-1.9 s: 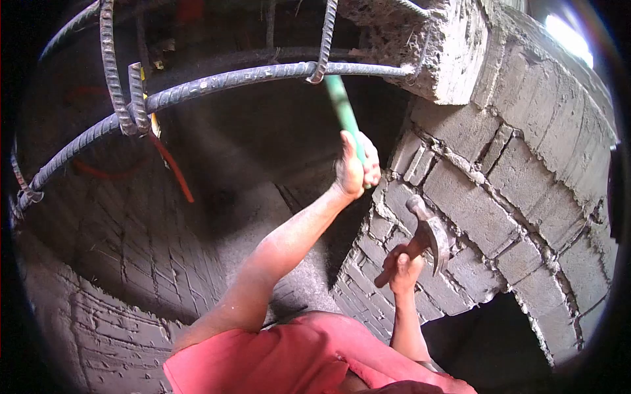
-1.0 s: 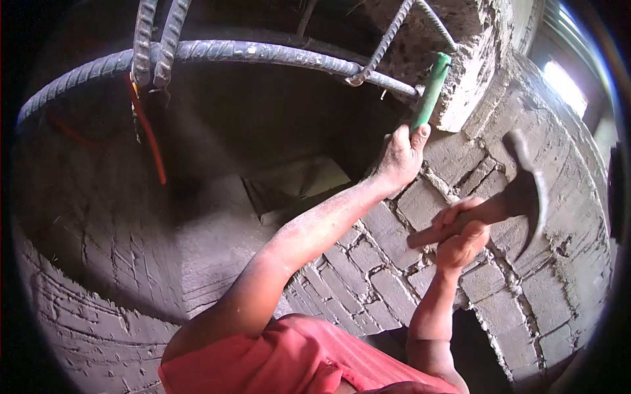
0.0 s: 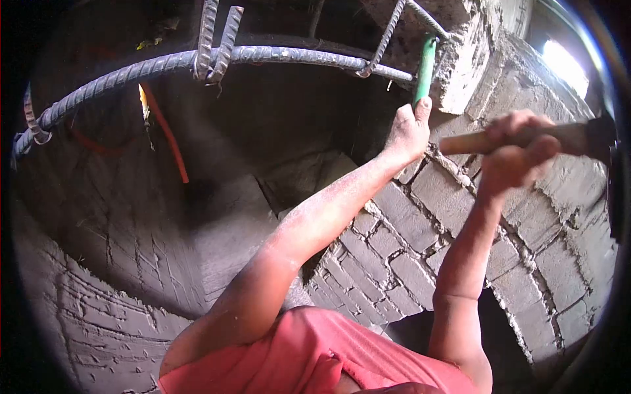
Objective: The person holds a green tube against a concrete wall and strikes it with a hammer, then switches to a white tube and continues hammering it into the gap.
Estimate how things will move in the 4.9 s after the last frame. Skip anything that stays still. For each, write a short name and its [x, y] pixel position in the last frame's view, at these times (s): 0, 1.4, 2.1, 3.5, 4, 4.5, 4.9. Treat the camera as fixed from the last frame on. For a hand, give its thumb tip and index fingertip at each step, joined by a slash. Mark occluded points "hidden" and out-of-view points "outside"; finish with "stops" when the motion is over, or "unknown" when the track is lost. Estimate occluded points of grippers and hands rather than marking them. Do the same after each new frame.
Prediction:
claw hammer with wooden handle: [547, 140] [530, 140] [520, 194] [469, 110] [540, 210] [467, 104] [492, 120]
left hand: [427, 98]/[416, 119] [425, 98]/[416, 123] [422, 98]/[407, 118] [430, 100]/[419, 132] [424, 101]/[408, 117] [430, 91]/[423, 119] [434, 93]/[423, 113]
right hand: [545, 136]/[514, 113] [542, 151]/[509, 125] [519, 209]/[503, 166] [471, 112]/[454, 122] [542, 242]/[546, 194] [470, 109]/[454, 117] [488, 110]/[470, 112]

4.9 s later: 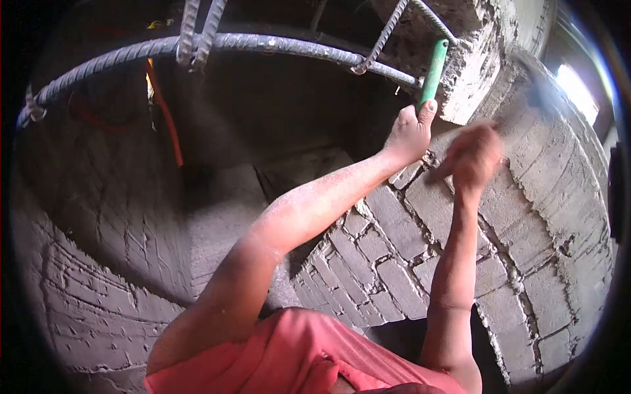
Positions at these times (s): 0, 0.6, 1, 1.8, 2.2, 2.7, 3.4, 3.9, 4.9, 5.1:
green tube with a nail through its end: [430, 87] [422, 91] [424, 88] [434, 101] [443, 95] [439, 90] [417, 106] [291, 261] [230, 305] [225, 313]
claw hammer with wooden handle: [493, 133] [540, 200] [532, 194] [507, 239] [534, 210] [515, 197] [441, 145] [401, 303] [335, 297] [320, 305]
left hand: [435, 98]/[422, 119] [424, 104]/[413, 127] [427, 98]/[418, 128] [428, 117]/[415, 129] [442, 112]/[427, 125] [435, 103]/[422, 129] [426, 111]/[412, 125] [292, 267]/[286, 269] [234, 317]/[228, 318] [232, 320]/[229, 321]
right hand: [489, 121]/[470, 122] [543, 218]/[534, 172] [530, 205]/[518, 163] [502, 246]/[494, 219] [539, 214]/[528, 184] [513, 208]/[493, 163] [437, 143]/[426, 157] [397, 300]/[388, 296] [328, 300]/[331, 306] [315, 306]/[319, 312]

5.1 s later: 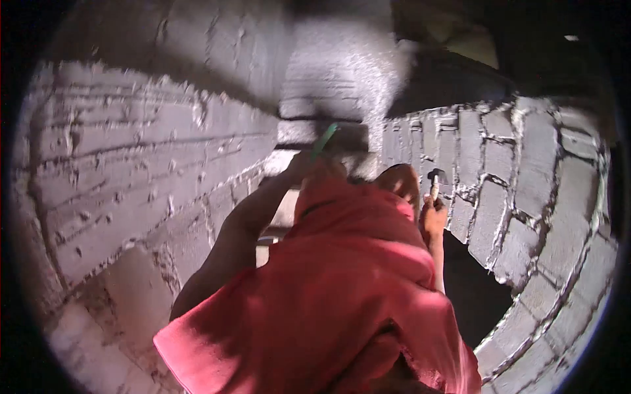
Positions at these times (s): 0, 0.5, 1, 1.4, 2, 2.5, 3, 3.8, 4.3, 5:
green tube with a nail through its end: [319, 145] [304, 166] [297, 188] [306, 170] hidden hidden [564, 315] hidden hidden hidden
claw hammer with wooden handle: [433, 195] [411, 185] [400, 183] [423, 190] [456, 199] [500, 268] hidden hidden [578, 291] [540, 272]
left hand: [326, 159]/[320, 156] [304, 181]/[299, 179] [297, 201]/[294, 200] [306, 177]/[304, 178] unknown
right hand: [428, 192]/[426, 201] [400, 191]/[402, 199] [396, 186]/[400, 199] [403, 200]/[399, 200] [449, 202]/[449, 202] [498, 266]/[495, 265] unknown

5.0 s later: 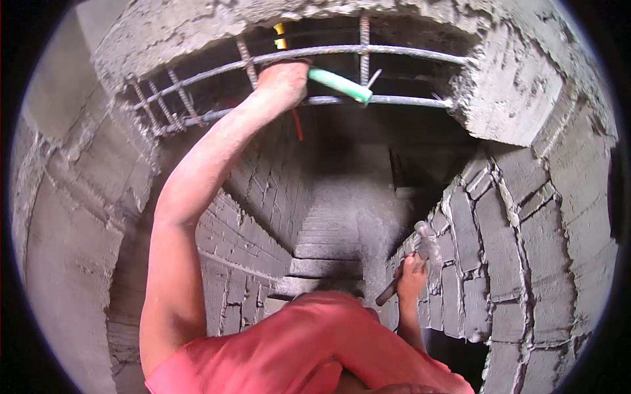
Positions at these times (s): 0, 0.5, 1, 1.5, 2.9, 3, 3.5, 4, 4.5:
green tube with a nail through its end: [327, 80] [315, 74] [307, 79] [299, 80] [303, 100] [297, 110] [308, 101] [320, 104] [314, 98]
claw hammer with wooden handle: [412, 265] [395, 265] [408, 261] [423, 258] [421, 255] [423, 253] [430, 253] [424, 246] [422, 253]
left hand: [297, 78]/[302, 68] [287, 85]/[286, 75] [286, 71]/[284, 66] [283, 70]/[284, 57] [283, 83]/[287, 72] [287, 86]/[292, 75] [295, 80]/[297, 73] [340, 98]/[311, 77] [305, 88]/[285, 85]
right hand: [412, 255]/[405, 258] [383, 260]/[385, 263] [399, 254]/[399, 254] [415, 249]/[419, 230] [413, 242]/[412, 247] [416, 240]/[414, 248] [428, 239]/[425, 246] [419, 228]/[419, 236] [417, 235]/[417, 240]

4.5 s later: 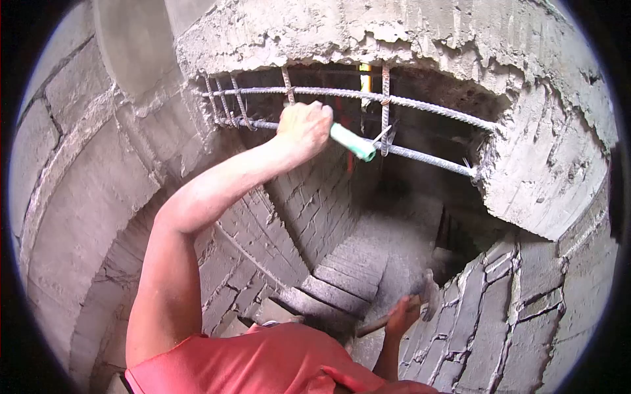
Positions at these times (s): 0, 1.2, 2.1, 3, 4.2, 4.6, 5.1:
green tube with a nail through its end: [340, 135] [339, 129] [361, 100] [355, 112] [372, 112] [370, 110] [386, 97]
claw hammer with wooden handle: [402, 313] [389, 293] [389, 301] [369, 286] [382, 308] [383, 311] [368, 301]
left hand: [334, 124]/[318, 117] [322, 110]/[322, 109] [343, 108]/[342, 105] [359, 116]/[342, 115] [373, 119]/[367, 107] [375, 105]/[376, 99] [370, 110]/[365, 108]
right hand: [405, 294]/[404, 299] [385, 279]/[384, 284] [379, 290]/[382, 294] [365, 274]/[377, 263] [377, 295]/[386, 290] [376, 299]/[383, 298] [365, 294]/[367, 294]

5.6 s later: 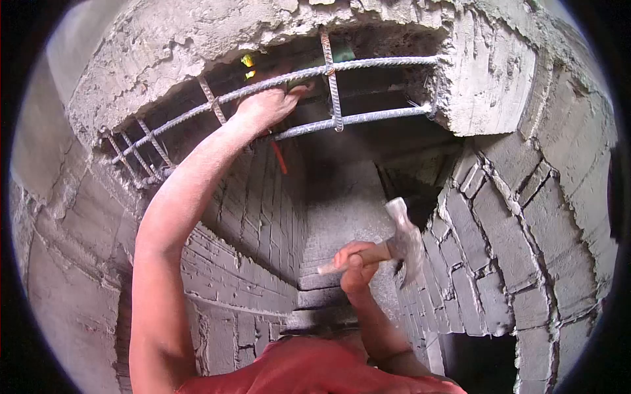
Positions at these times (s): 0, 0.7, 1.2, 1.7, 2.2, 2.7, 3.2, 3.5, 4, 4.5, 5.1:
green tube with a nail through its end: [314, 71] [300, 63] [316, 63] [324, 71] [335, 71] [331, 79] [320, 73] [320, 75] [317, 77] stops
claw hammer with wooden handle: [380, 253] [354, 217] [363, 192] [424, 165] [391, 133] [401, 124] [402, 116] [431, 151] [423, 178] [431, 240] [425, 199]
left hand: [298, 102]/[299, 93] [300, 83]/[304, 75] [309, 77]/[300, 68] [308, 95]/[303, 93] [320, 102]/[328, 78] [319, 95]/[327, 85] [317, 82]/[321, 77] [316, 78]/[321, 76] [315, 83]/[322, 77] [315, 88]/[308, 84] [296, 106]/[305, 78]
right hand: [354, 253]/[347, 254] [339, 235]/[331, 215] [355, 210]/[339, 199] [393, 184]/[390, 143] [379, 148]/[373, 126] [391, 128]/[387, 124] [386, 123]/[383, 126] [381, 150]/[384, 132] [380, 188]/[378, 147] [402, 243]/[403, 210] [407, 210]/[395, 205]

